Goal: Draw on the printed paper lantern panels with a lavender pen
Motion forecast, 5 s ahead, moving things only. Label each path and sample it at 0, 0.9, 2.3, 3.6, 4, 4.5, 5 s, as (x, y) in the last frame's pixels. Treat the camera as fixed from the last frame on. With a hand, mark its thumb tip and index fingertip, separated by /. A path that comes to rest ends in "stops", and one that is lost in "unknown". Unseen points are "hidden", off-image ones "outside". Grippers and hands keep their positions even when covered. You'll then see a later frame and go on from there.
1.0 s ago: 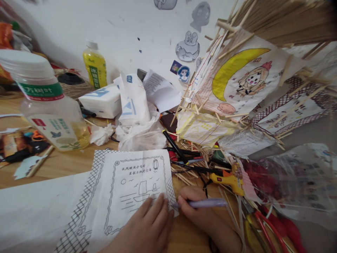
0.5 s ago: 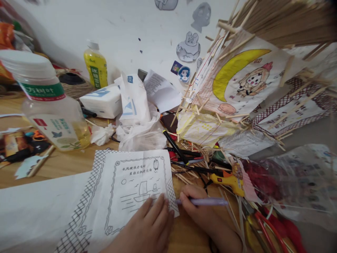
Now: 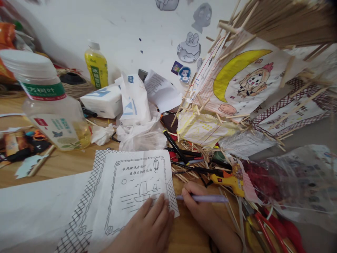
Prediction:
lavender pen: (202, 199) (201, 205) (200, 207) (201, 201) (202, 198) (203, 196) (205, 194)
left hand: (172, 241)/(173, 216) (173, 238)/(174, 213) (169, 240)/(164, 222) (170, 236)/(163, 223) (170, 238)/(163, 225) (170, 237)/(163, 224) (170, 240)/(165, 221)
right hand: (184, 189)/(189, 201) (180, 196)/(186, 211) (176, 200)/(183, 217) (182, 192)/(188, 205) (183, 190)/(187, 204) (185, 186)/(189, 200) (187, 186)/(189, 201)

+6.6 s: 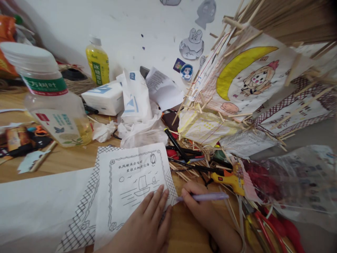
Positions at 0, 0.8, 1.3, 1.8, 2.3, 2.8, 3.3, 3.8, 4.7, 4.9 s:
left hand: (173, 235)/(171, 209) (173, 235)/(172, 209) (172, 236)/(171, 209) (174, 241)/(173, 209) (173, 242)/(173, 208) (173, 240)/(173, 208) (173, 238)/(174, 207) (173, 239)/(174, 208) (174, 241)/(174, 209) (173, 238)/(173, 210)
right hand: (183, 189)/(188, 203) (185, 185)/(189, 199) (186, 182)/(189, 196) (183, 192)/(189, 204) (183, 192)/(189, 205) (184, 189)/(189, 202) (186, 186)/(190, 199) (184, 190)/(190, 204) (187, 186)/(191, 200) (184, 187)/(187, 200)

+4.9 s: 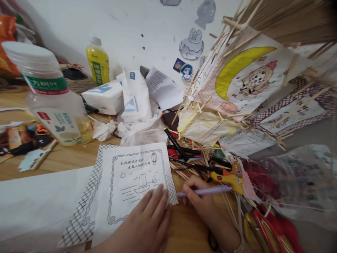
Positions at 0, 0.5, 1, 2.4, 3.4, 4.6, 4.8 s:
right hand: (184, 185)/(187, 198) (179, 190)/(183, 202) (179, 190)/(184, 202) (183, 188)/(188, 201) (179, 190)/(183, 202) stops

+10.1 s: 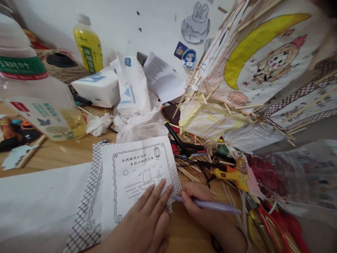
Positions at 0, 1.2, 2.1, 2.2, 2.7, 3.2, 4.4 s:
lavender pen: (205, 204) hidden (206, 203) (207, 199) (210, 200) (209, 198) (208, 198)

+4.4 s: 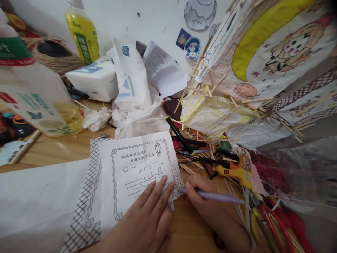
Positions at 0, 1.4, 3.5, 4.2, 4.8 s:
lavender pen: (211, 195) (209, 200) (207, 196) (206, 187) (205, 189)
paper panel with sailboat print: (141, 180) (141, 180) (160, 167) stops
left hand: (175, 232)/(171, 205) (176, 235)/(171, 207) (164, 219)/(168, 202) (167, 224)/(170, 202) (167, 228)/(170, 204)
right hand: (188, 183)/(193, 197) (186, 188)/(194, 204) (193, 171)/(188, 166) (182, 183)/(189, 196) (182, 183)/(192, 198)

